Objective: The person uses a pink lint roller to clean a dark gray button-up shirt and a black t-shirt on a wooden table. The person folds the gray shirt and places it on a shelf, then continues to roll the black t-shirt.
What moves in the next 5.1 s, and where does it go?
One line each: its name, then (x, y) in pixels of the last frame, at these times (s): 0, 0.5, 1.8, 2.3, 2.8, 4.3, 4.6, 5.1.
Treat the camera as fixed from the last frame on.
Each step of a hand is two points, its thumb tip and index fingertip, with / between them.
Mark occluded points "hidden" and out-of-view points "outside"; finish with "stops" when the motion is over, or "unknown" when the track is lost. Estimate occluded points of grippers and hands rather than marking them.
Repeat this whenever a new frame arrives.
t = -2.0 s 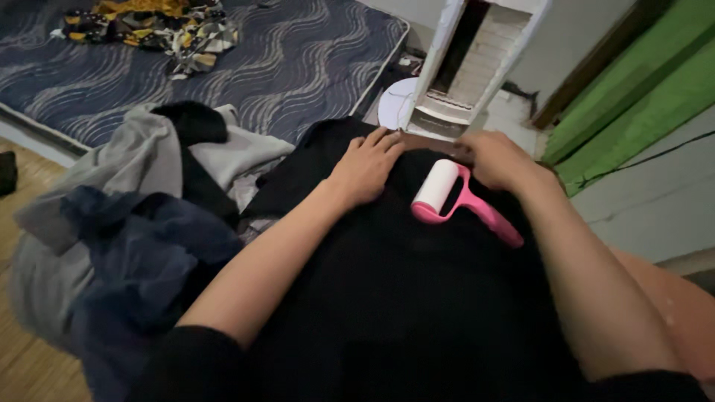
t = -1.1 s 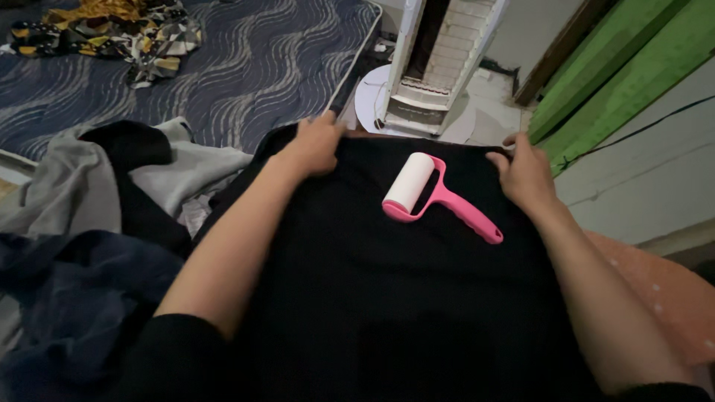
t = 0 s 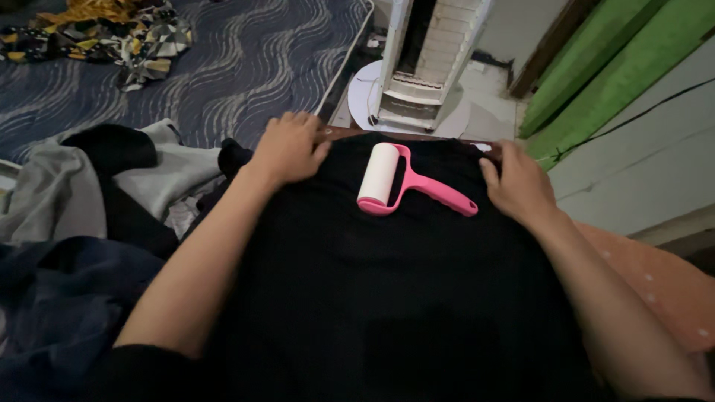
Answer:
black t-shirt: (391, 268) (394, 270) (406, 307) (407, 314) (417, 328) (441, 375) (450, 378) (445, 365)
left hand: (325, 147)/(317, 128) (315, 144)/(309, 130) (371, 320)/(318, 253) (391, 352)/(369, 273) (414, 375)/(391, 300) outside outside outside
right hand: (485, 160)/(493, 147) (495, 155)/(500, 156) (469, 309)/(467, 243) (458, 378)/(446, 293) (497, 369)/(491, 304) outside outside outside

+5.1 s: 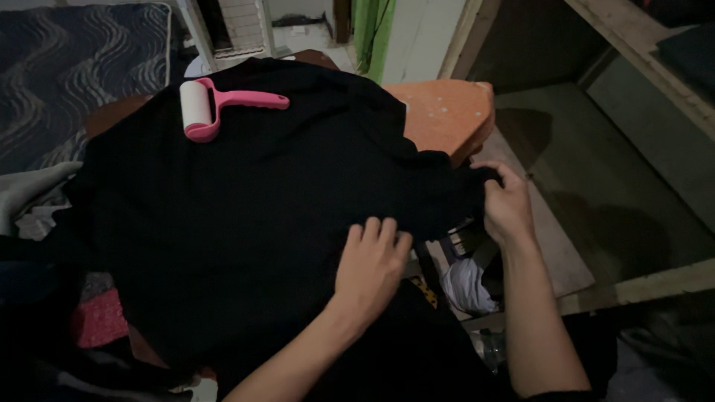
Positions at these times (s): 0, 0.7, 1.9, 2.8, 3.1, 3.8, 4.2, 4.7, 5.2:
black t-shirt: (257, 207) (264, 208) (310, 220) (297, 212) (289, 209) (279, 209) (286, 195) (285, 204) (278, 199)
left hand: (399, 260)/(399, 246) (406, 209)/(418, 186) (443, 164)/(441, 143) (368, 101)/(363, 81) (356, 106)/(356, 95) (339, 90)/(321, 93) (316, 35)/(306, 31) (281, 82)/(273, 72) (259, 55)/(263, 37)
right hand: (484, 183)/(470, 168) (449, 188)/(457, 185) (529, 172)/(528, 169) (425, 142)/(429, 137) (397, 121)/(407, 135) (367, 123)/(381, 119) (382, 107)/(397, 88) (377, 115)/(387, 104) (381, 107)/(399, 93)

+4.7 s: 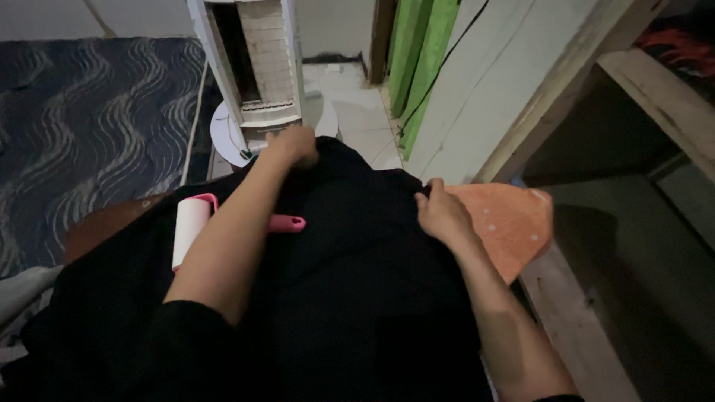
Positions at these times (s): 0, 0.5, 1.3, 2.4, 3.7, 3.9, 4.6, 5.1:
pink lint roller: (203, 221) (203, 221) (213, 219) (219, 222) (145, 235) (192, 224) (200, 233) (286, 214)
black t-shirt: (307, 290) (299, 294) (272, 312) (273, 318) (238, 320) stops
left hand: (317, 151)/(309, 138) (296, 127)/(302, 108) (190, 207)/(186, 192) (168, 194)/(146, 185) (216, 267)/(166, 226) (217, 279)/(160, 230) (225, 238)/(217, 197) (253, 208)/(244, 175)
right hand: (420, 196)/(432, 183) (427, 196)/(450, 180) (289, 215)/(281, 192) (285, 217)/(296, 205) (235, 215)/(236, 195) (280, 207)/(274, 187) (288, 221)/(288, 202) (360, 210)/(367, 199)

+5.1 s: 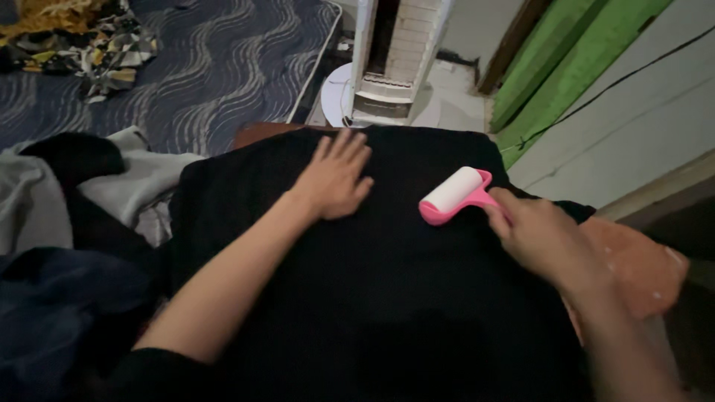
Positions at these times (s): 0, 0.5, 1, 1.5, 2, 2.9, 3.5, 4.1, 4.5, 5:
pink lint roller: (467, 198) (431, 163) (500, 223) (478, 185) (504, 217) (488, 207) (482, 256) (486, 239) (541, 285) (482, 245)
black t-shirt: (363, 274) (363, 274) (363, 274) (351, 294) (355, 277) (368, 257) stops
left hand: (370, 179)/(366, 145) (379, 171)/(377, 136) (401, 148)/(408, 124) (418, 143)/(412, 138) (417, 130)/(409, 128) (405, 115)/(402, 100) (429, 209)/(433, 168) (411, 262)/(410, 208) (412, 276)/(395, 199) (418, 258)/(420, 198)
right hand: (491, 211)/(495, 202) (443, 176)/(452, 169) (512, 239)/(527, 237) (485, 202)/(496, 196) (517, 233)/(530, 234) (502, 226)/(514, 226) (500, 279)/(513, 282) (502, 260)/(518, 262) (565, 310)/(571, 314) (498, 266)/(507, 269)

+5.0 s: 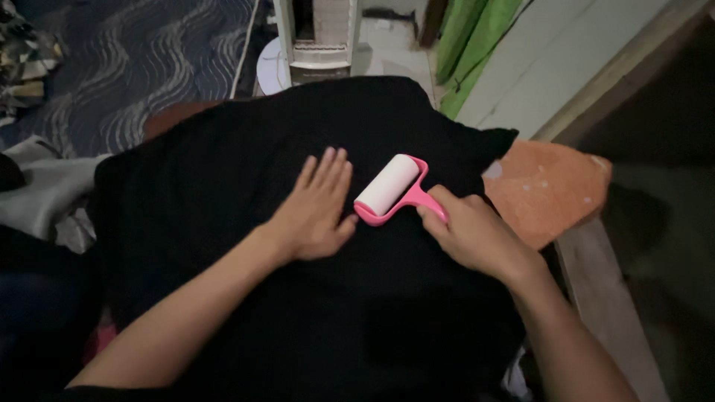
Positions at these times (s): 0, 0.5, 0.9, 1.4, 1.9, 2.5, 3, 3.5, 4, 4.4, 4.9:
pink lint roller: (406, 194) (483, 247) (463, 208) (541, 281) (529, 288) (481, 289) (455, 269) (398, 285) (340, 294) (378, 274) (251, 289)
black t-shirt: (307, 229) (307, 229) (307, 229) (307, 229) (307, 229) (307, 229) (307, 229) (307, 229) (307, 229) (284, 233) (283, 236)
left hand: (354, 219)/(346, 162) (384, 266)/(368, 189) (397, 289)/(394, 222) (445, 381)/(459, 343) (463, 364)/(461, 340) (397, 364)/(405, 335) (347, 351)/(332, 289) (287, 359)/(264, 284) (164, 314)/(121, 281) (81, 315)/(74, 334) (68, 316)/(82, 320)
right hand: (422, 210)/(432, 212) (500, 271)/(508, 265) (470, 227)/(485, 233) (557, 306)/(576, 309) (545, 314)/(557, 314) (504, 315)/(499, 294) (482, 291)/(478, 266) (424, 300)/(420, 281) (369, 309)/(367, 299) (407, 292)/(410, 275) (276, 301)/(284, 289)

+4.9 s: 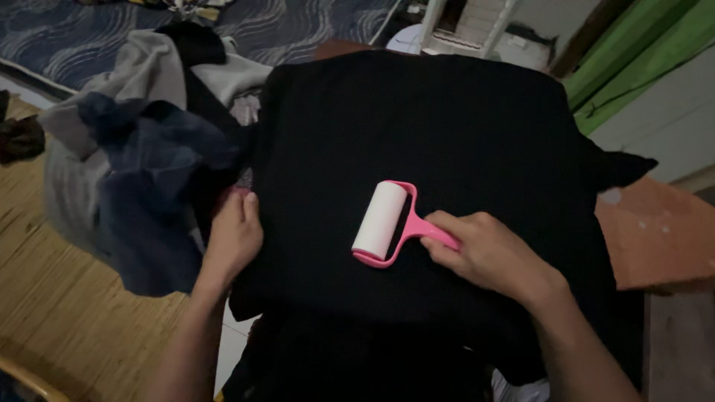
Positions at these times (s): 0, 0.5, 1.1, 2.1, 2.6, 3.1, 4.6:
pink lint roller: (402, 226) (362, 232) (307, 227) (276, 215) (386, 185) (331, 180) (462, 189)
black t-shirt: (419, 195) (422, 182) (396, 174) (390, 175) (394, 177) (405, 187) (420, 185)
left hand: (251, 193)/(252, 201) (249, 195)/(241, 197) (226, 216)/(192, 202) (189, 203)/(193, 206) (228, 182)/(226, 189) (226, 184)/(231, 177) (369, 206)/(341, 157)
right hand: (424, 244)/(427, 237) (383, 250)/(383, 240) (335, 240)/(338, 227) (297, 225)/(314, 219) (408, 198)/(417, 180) (348, 188)/(354, 176) (482, 208)/(495, 213)

